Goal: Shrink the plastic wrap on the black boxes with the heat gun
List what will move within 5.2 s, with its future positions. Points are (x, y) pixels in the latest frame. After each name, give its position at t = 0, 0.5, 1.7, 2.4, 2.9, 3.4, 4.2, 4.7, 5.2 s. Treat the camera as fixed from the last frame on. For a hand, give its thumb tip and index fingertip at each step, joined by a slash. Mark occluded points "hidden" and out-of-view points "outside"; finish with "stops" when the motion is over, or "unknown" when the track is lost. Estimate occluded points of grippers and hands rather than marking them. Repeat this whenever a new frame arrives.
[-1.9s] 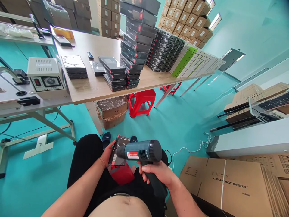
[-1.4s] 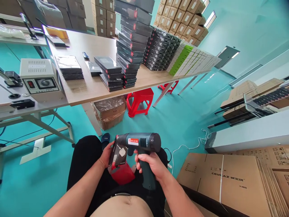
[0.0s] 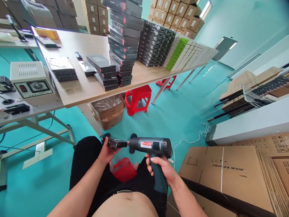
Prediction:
dark teal heat gun: (153, 147) (144, 151) (151, 144) (156, 151) (152, 154) (151, 147) (143, 158) (156, 147) (151, 141)
black box in plastic wrap: (116, 143) (114, 143) (116, 142) (113, 143) (112, 143) (117, 151) (115, 149) (115, 147) (117, 150)
left hand: (108, 138)/(114, 138) (109, 139)/(112, 140) (107, 139)/(112, 140) (110, 147)/(111, 143) (110, 147)/(111, 144) (113, 148)/(114, 147) (112, 145)/(115, 145) (111, 139)/(120, 140) (114, 141)/(122, 142)
right hand: (151, 159)/(146, 157) (144, 163)/(140, 160) (148, 155)/(143, 153) (156, 163)/(151, 160) (152, 166)/(146, 164) (149, 159)/(144, 156) (147, 174)/(142, 171) (158, 155)/(152, 153) (151, 148)/(146, 147)

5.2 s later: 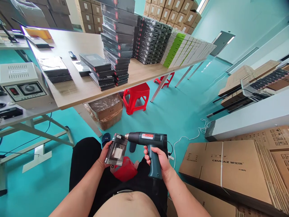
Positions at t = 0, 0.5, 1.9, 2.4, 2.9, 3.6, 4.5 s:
dark teal heat gun: (151, 140) (140, 141) (145, 143) (146, 148) (138, 149) (155, 149) (155, 150)
black box in plastic wrap: (116, 150) (115, 149) (113, 146) (115, 145) (109, 143) (113, 144) hidden
left hand: (114, 141)/(122, 142) (112, 141)/(119, 142) (111, 140)/(118, 141) (107, 139)/(114, 141) (107, 139)/(113, 139) (109, 146)/(111, 142) unknown
right hand: (151, 148)/(146, 147) (143, 154)/(139, 153) (149, 156)/(145, 156) (142, 159)/(138, 159) (140, 161)/(135, 158) (156, 160)/(150, 158) (152, 162)/(147, 160)

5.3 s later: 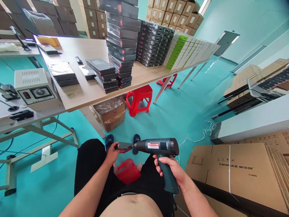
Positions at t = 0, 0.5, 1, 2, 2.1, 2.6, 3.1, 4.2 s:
dark teal heat gun: (159, 148) (157, 148) (152, 148) (163, 147) (163, 147) (154, 150) (149, 148) (152, 147)
right hand: (160, 158)/(155, 157) (157, 159)/(152, 157) (153, 162)/(148, 159) (165, 157)/(159, 156) (164, 157)/(158, 156) (158, 160)/(153, 159) (146, 162)/(143, 161) (153, 157)/(149, 156)

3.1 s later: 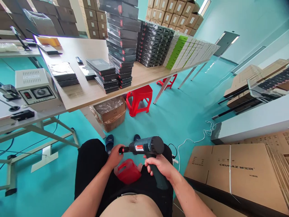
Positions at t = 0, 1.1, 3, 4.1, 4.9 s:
dark teal heat gun: (147, 148) (150, 147) (152, 146) (144, 152) (156, 157)
black box in plastic wrap: (124, 149) (121, 147) (116, 148) (115, 146) (117, 149)
left hand: (121, 154)/(125, 147) (118, 152)/(120, 144) (110, 140)/(114, 141) (108, 141)/(114, 142) (110, 146)/(113, 143)
right hand: (145, 162)/(142, 160) (151, 157)/(147, 156) (154, 159)/(149, 158) (141, 166)/(138, 169) (161, 172)/(153, 170)

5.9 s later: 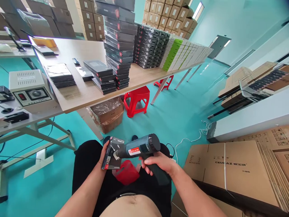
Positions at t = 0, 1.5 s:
dark teal heat gun: (142, 148) (154, 141)
black box in plastic wrap: (112, 154) (120, 154)
left hand: (111, 142)/(115, 144) (115, 152)/(116, 147)
right hand: (146, 162)/(140, 159) (153, 151)/(148, 150)

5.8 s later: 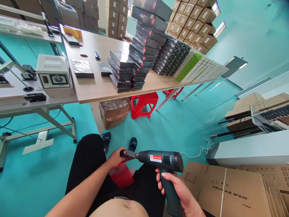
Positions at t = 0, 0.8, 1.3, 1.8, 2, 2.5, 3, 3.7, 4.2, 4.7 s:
dark teal heat gun: (163, 161) (163, 160) (170, 162) (163, 170) (165, 167) (150, 173) (149, 149) (147, 148) (151, 161) (149, 151)
black box in plastic wrap: (128, 154) (128, 154) (122, 154) (116, 152) (121, 154) (118, 160) (118, 159) (119, 154) (118, 147) (120, 157)
left hand: (127, 159)/(127, 153) (126, 159)/(127, 152) (122, 147)/(124, 148) (113, 142)/(120, 142) (116, 144)/(123, 144) (123, 148)/(119, 144) (121, 144)/(125, 149) (117, 142)/(123, 146) (113, 139)/(122, 140) (120, 144)/(125, 148)
right hand: (162, 172)/(157, 171) (162, 170)/(157, 168) (172, 174)/(164, 171) (168, 185)/(158, 182) (168, 183)/(158, 180) (152, 190)/(146, 186) (148, 161)/(144, 159) (147, 162)/(143, 159) (150, 175)/(145, 172) (150, 165)/(145, 162)

